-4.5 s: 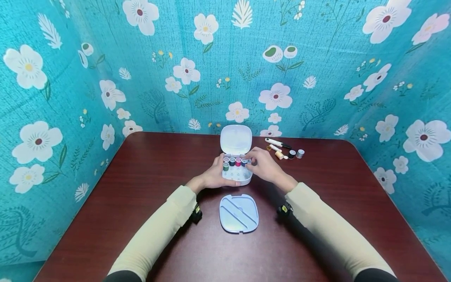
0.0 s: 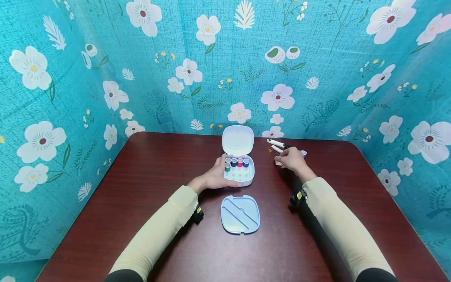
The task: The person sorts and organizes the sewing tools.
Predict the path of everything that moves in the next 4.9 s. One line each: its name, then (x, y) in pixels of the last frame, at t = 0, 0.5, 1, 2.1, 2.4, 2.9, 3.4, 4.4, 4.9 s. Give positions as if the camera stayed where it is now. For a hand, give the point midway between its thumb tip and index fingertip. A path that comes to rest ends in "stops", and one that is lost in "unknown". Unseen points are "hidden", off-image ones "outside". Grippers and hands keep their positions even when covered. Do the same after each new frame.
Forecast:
yellow thread spool: (278, 162) (274, 162) (271, 160) (255, 161) (250, 161) (242, 163) (238, 165) (234, 167) (234, 167)
right hand: (282, 158) (278, 158) (275, 157) (259, 158) (253, 160) (246, 163) (241, 164) (238, 167) (243, 164)

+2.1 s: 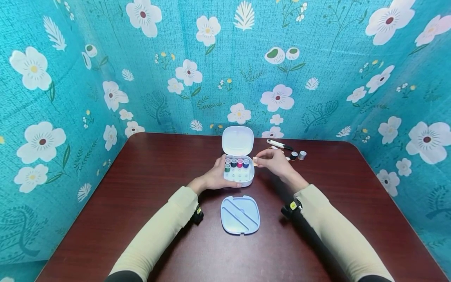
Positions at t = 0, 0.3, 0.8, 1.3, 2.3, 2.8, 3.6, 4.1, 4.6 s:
yellow thread spool: (255, 161) (250, 162) (241, 164) (238, 165) (234, 167) stops
right hand: (258, 159) (253, 161) (245, 164) (241, 165) (238, 167) (243, 164) (263, 167) (287, 159) (296, 156)

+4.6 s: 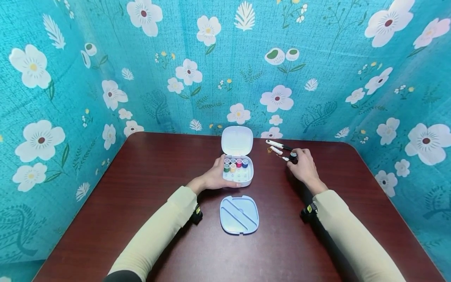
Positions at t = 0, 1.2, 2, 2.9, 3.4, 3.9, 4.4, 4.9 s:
black thread spool: (293, 157) (290, 158) (276, 163) (258, 162) (252, 162) (247, 161) (243, 163) (242, 166)
right hand: (295, 157) (293, 157) (281, 159) (262, 159) (256, 159) (250, 160) (246, 163) (244, 166)

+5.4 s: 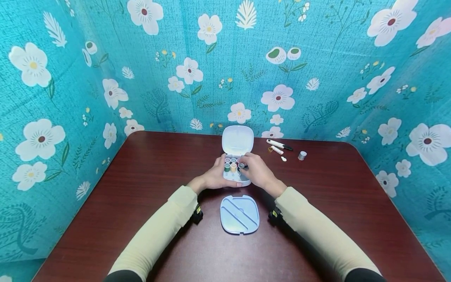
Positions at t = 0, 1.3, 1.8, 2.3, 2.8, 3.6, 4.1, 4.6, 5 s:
gray thread spool: (302, 155) (302, 155) (302, 155) (302, 155) (302, 155) (302, 155) (298, 158) (287, 158) (276, 161)
right hand: (242, 167) (254, 163) (265, 164) (285, 157) (303, 152) (307, 152) (302, 156) (292, 156) (281, 158)

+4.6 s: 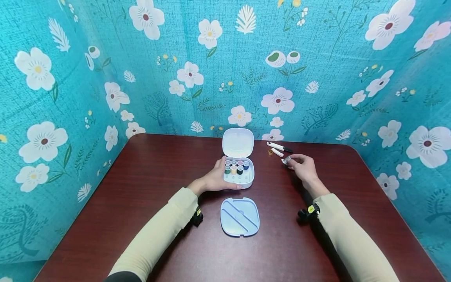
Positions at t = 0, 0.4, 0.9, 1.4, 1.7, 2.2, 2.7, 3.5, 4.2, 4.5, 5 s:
gray thread spool: (287, 161) (276, 163) (264, 163) (254, 166) (250, 166) (247, 166) (248, 167) stops
right hand: (293, 158) (281, 160) (269, 162) (258, 163) (253, 164) (249, 165) (250, 166) (248, 168) (249, 169) (249, 170) (242, 188)

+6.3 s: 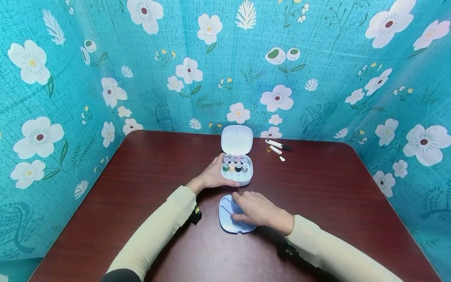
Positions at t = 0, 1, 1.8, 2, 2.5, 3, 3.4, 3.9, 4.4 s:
light blue plastic divider tray: (237, 214) (239, 204) (238, 189) (238, 186) (238, 177) (237, 170) (237, 168) stops
right hand: (237, 210) (241, 201) (238, 185) (239, 182) (240, 173) (239, 167) (240, 164) stops

